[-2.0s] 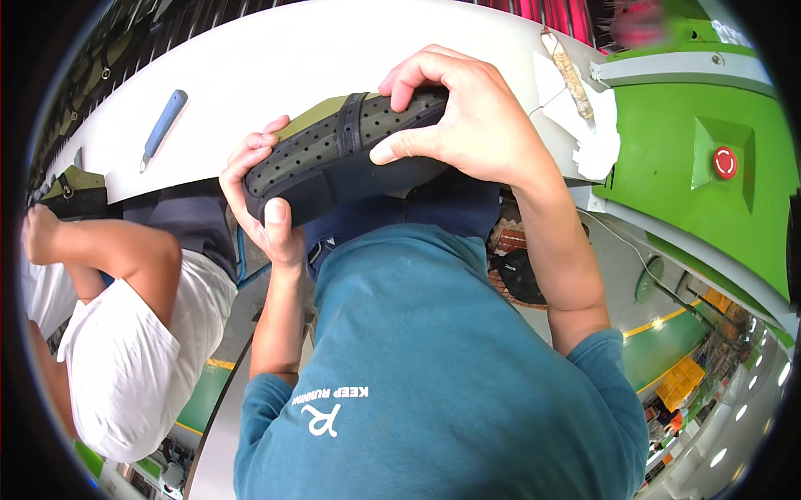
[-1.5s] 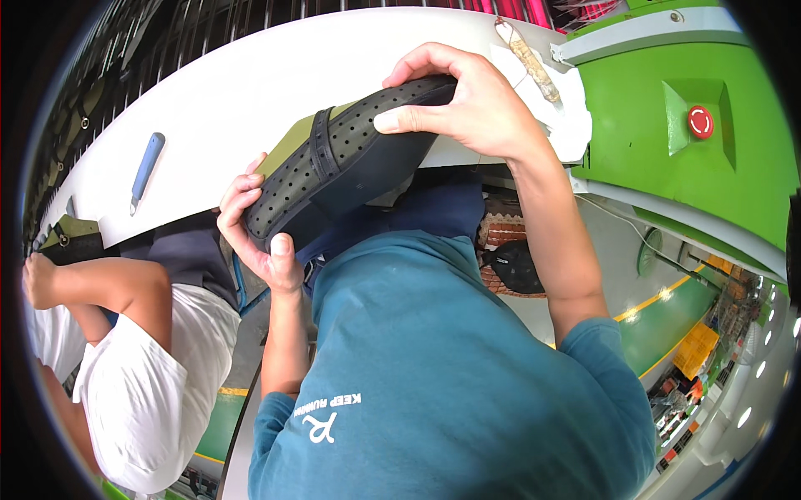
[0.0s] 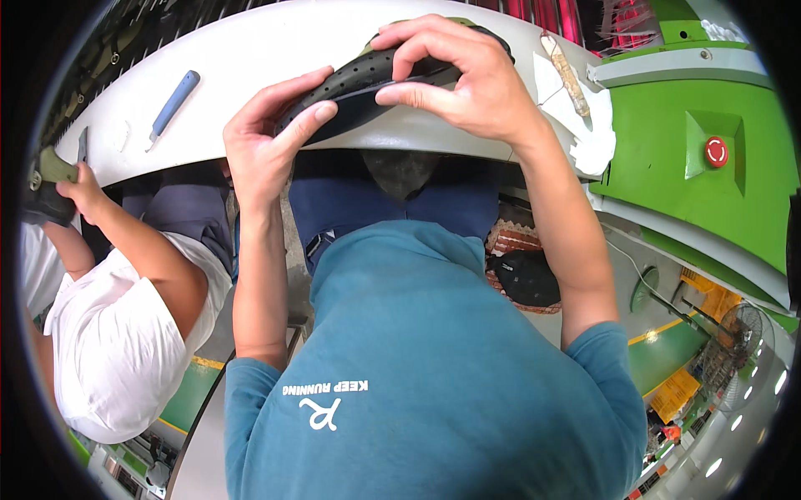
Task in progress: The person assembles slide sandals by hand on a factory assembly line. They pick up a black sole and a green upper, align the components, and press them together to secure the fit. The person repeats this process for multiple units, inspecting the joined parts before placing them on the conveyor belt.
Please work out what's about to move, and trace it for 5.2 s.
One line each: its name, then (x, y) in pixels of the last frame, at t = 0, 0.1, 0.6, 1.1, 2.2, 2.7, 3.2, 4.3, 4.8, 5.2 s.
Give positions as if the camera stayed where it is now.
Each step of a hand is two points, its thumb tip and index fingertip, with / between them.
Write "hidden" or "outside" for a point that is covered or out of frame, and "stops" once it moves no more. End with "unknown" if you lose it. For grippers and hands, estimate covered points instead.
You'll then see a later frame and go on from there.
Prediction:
green and black shoe with sole attached: (369, 81) (374, 82) (368, 84) (386, 59) (385, 57) (393, 37) (393, 40) (432, 62) (430, 58) (426, 51)
left hand: (330, 108)/(317, 75) (334, 101)/(322, 70) (331, 87)/(323, 66) (363, 69)/(357, 41) (362, 55)/(346, 38) (390, 43)/(375, 8) (393, 41)/(374, 9) (397, 85)/(400, 52) (392, 89)/(394, 54) (386, 76)/(386, 42)
right hand: (390, 104)/(400, 68) (390, 92)/(408, 61) (383, 77)/(401, 59) (393, 68)/(416, 52) (411, 51)/(444, 41) (429, 43)/(458, 17) (424, 41)/(443, 20) (434, 96)/(453, 25) (434, 102)/(455, 30) (424, 87)/(446, 29)

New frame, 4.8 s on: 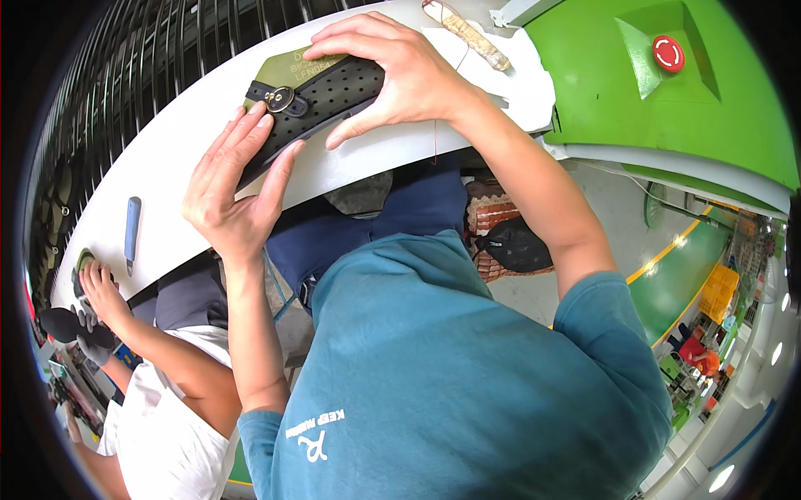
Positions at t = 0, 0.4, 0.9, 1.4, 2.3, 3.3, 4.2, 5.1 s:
green and black shoe with sole attached: (307, 97) (295, 94) (266, 93) (292, 73) (274, 88) (160, 190) (380, 138) (384, 202)
left hand: (289, 144)/(268, 117) (277, 136)/(258, 108) (249, 103)/(235, 82) (213, 69)/(220, 83) (187, 83)/(209, 100) (219, 264)/(76, 180) (323, 197)/(219, 121) (179, 360)/(196, 236)
right hand: (335, 135)/(316, 57) (319, 125)/(311, 58) (288, 106)/(297, 62) outside/(320, 22) (321, 37)/(315, 29) unknown

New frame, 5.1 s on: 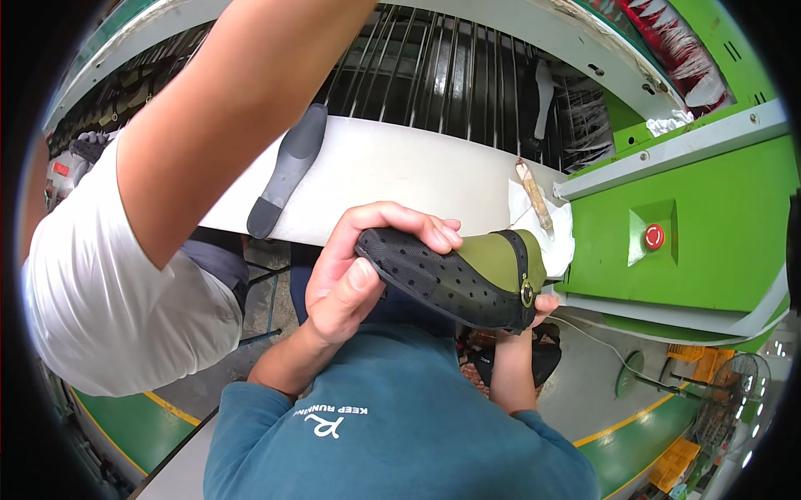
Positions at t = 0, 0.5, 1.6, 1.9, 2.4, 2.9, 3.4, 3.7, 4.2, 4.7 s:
green and black shoe with sole attached: (453, 278) (461, 245) (381, 232) outside outside stops
black sole: (289, 169) (289, 169) (289, 169) (289, 169) (289, 169) (264, 167) (284, 142) (281, 139) (316, 121) (294, 217)
left hand: (361, 269)/(414, 221) (397, 246)/(456, 159) (171, 263)/(285, 135) (308, 203)/(308, 193) (295, 205)/(267, 182) (291, 200)/(263, 180) (312, 189)/(262, 177) (301, 176)/(269, 158) (325, 208)/(297, 182) (266, 200)/(236, 187)
right hand: (545, 302)/(516, 247) (488, 261)/(454, 252) (490, 213)/(449, 194) (717, 67)/(667, 7) outside (630, 26)/(632, 26) (630, 25)/(629, 24) (625, 23)/(627, 23) (632, 11)/(637, 11) (439, 96)/(456, 34)

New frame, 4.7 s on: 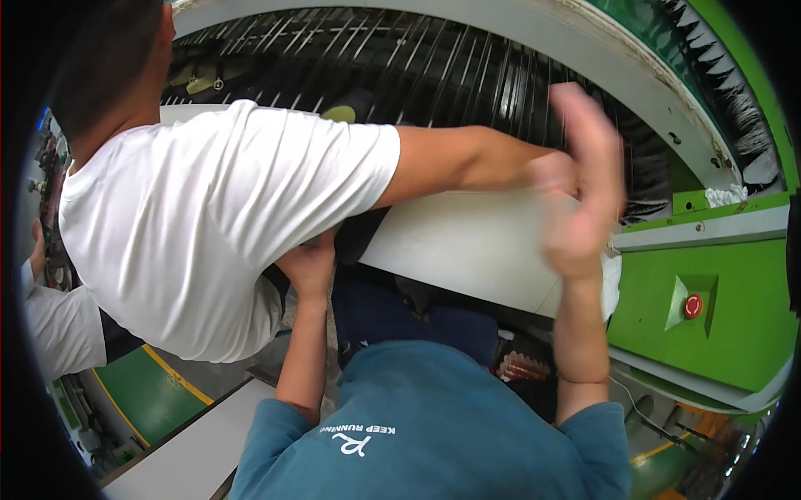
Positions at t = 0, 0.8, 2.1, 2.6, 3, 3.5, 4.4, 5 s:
black sole: (357, 235) (382, 191) (382, 191) (382, 191) (386, 183) (496, 209) (538, 253) (570, 239)
green and black shoe upper: (345, 110) (345, 110) (313, 154) (313, 156) (319, 152) (384, 193) (426, 185) (426, 185)
left hand: (328, 212)/(297, 194) (308, 203)/(280, 190) (319, 195)/(283, 179) (321, 195)/(283, 180) (321, 189)/(279, 168) (345, 194)/(314, 166) (508, 136)/(581, 206) (513, 238)/(517, 186)
right hand: (540, 156)/(568, 93) (387, 224)/(382, 213) (396, 226)/(390, 215) (400, 205)/(403, 187) (393, 160)/(424, 128) (524, 156)/(533, 136) (560, 230)/(561, 196) (602, 216)/(583, 202)

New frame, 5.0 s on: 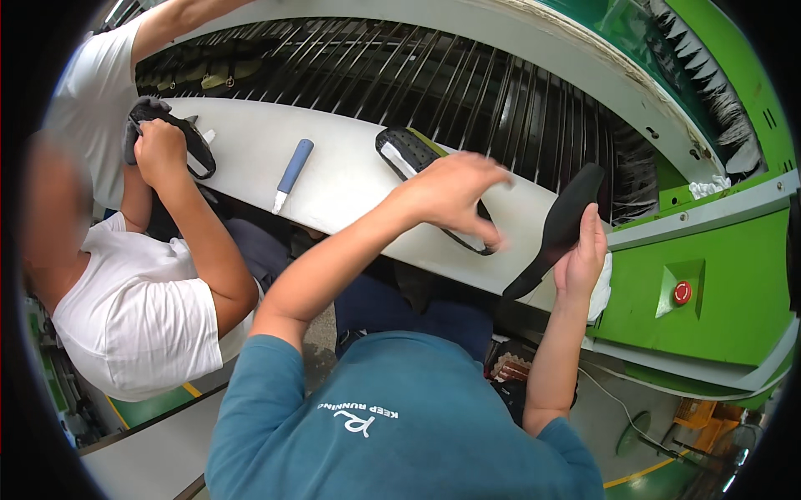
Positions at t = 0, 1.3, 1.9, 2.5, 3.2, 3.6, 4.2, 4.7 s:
black sole: (559, 229) (525, 244) (532, 241) (491, 255) (486, 256) stops
green and black shoe upper: (425, 175) (493, 224) (493, 219) (483, 199) (476, 201) (476, 201) (478, 203) (475, 208)
left hand: (506, 224)/(510, 180) (524, 204)/(533, 187) (528, 201)/(532, 177) (401, 146)/(520, 169) (392, 147)/(513, 172) (494, 207)/(511, 170) (494, 206)/(514, 170) (494, 211)/(511, 176)
right hand: (589, 208)/(571, 197) (547, 214)/(537, 220) (559, 214)/(548, 218) (514, 253)/(510, 258) (511, 249)/(504, 253) (506, 252)/(499, 256) (504, 250)/(499, 256) (500, 256)/(498, 261)

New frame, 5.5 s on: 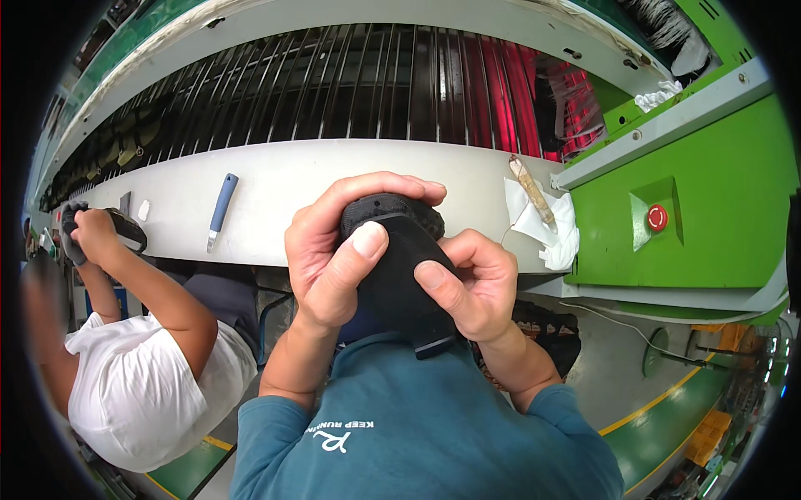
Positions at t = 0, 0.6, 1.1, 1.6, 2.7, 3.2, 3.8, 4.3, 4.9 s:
black sole: (403, 281) (478, 305) (456, 293) (476, 322) (475, 286) (408, 177) (416, 179) (351, 276) (332, 295)
green and black shoe upper: (388, 225) (439, 264) (429, 251) (426, 268) (438, 257) (382, 187) (396, 195) (353, 244) (345, 258)
left hand: (381, 234)/(411, 180) (472, 318)/(482, 251) (442, 271)/(450, 193) (452, 336)/(462, 265) (467, 304)/(468, 208) (308, 108)/(390, 98) (370, 124)/(402, 105) (297, 268)/(329, 210) (292, 309)/(309, 248)
right hand: (421, 270)/(425, 272) (459, 311)/(480, 314) (437, 265)/(445, 269) (449, 340)/(458, 330) (458, 285)/(474, 278) (366, 135)/(388, 144) (385, 156)/(412, 151) (354, 271)/(380, 249) (335, 293)/(365, 272)

